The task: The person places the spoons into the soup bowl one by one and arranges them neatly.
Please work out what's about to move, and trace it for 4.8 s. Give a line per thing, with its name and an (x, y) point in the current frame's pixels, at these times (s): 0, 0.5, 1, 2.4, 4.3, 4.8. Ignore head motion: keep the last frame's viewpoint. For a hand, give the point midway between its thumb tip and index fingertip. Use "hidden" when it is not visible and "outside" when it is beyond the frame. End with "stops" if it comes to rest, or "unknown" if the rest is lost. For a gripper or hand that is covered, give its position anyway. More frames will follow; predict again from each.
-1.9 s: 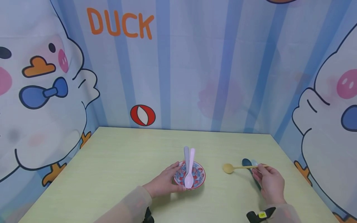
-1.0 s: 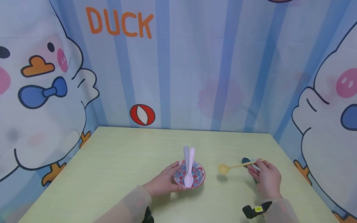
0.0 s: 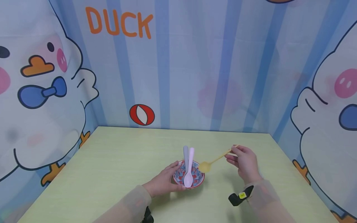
yellow long-handled spoon: (218, 159) (207, 159) (202, 160) (193, 168) stops
right hand: (227, 143) (216, 141) (210, 140) (197, 144) (197, 149) (200, 148)

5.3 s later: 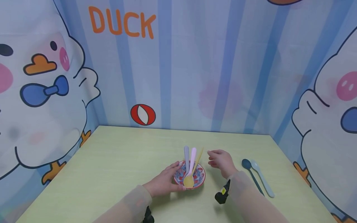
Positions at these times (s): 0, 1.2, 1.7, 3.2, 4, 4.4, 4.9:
right hand: (207, 148) (220, 158) (223, 163) (242, 172) (252, 177) (252, 184) (253, 186)

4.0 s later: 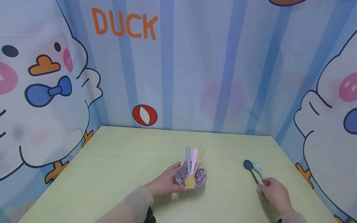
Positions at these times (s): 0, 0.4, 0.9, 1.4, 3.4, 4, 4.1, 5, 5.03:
dark teal long-handled spoon: (255, 178) (255, 178) (254, 177) (251, 178) stops
right hand: (254, 178) (254, 185) (255, 187) (255, 188) (256, 187) (253, 187) (254, 187) (252, 184) (252, 184)

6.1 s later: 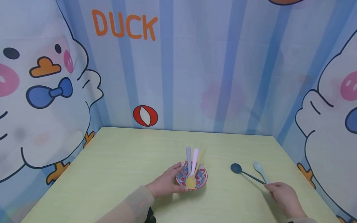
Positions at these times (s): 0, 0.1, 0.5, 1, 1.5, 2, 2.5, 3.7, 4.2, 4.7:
dark teal long-handled spoon: (252, 177) (253, 176) (255, 175) (258, 174) (257, 172) (252, 167) (243, 162) (221, 159) (213, 162) (206, 165)
right hand: (260, 181) (260, 179) (262, 172) (267, 168) (269, 166) (262, 159) (253, 152) (230, 146) (222, 146) (215, 148)

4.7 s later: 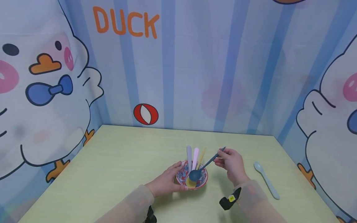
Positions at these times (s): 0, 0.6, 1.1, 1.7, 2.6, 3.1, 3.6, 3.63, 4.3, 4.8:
dark teal long-handled spoon: (206, 164) (203, 168) (202, 169) (200, 169) stops
right hand: (215, 147) (210, 150) (209, 151) (207, 153) (206, 153) (205, 153) (207, 152) (207, 152) (212, 153) (218, 159)

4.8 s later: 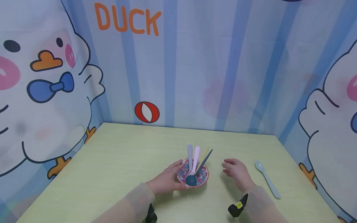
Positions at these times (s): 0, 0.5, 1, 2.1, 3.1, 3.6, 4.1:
right hand: (219, 158) (229, 161) (240, 162) (263, 172) (264, 181) stops

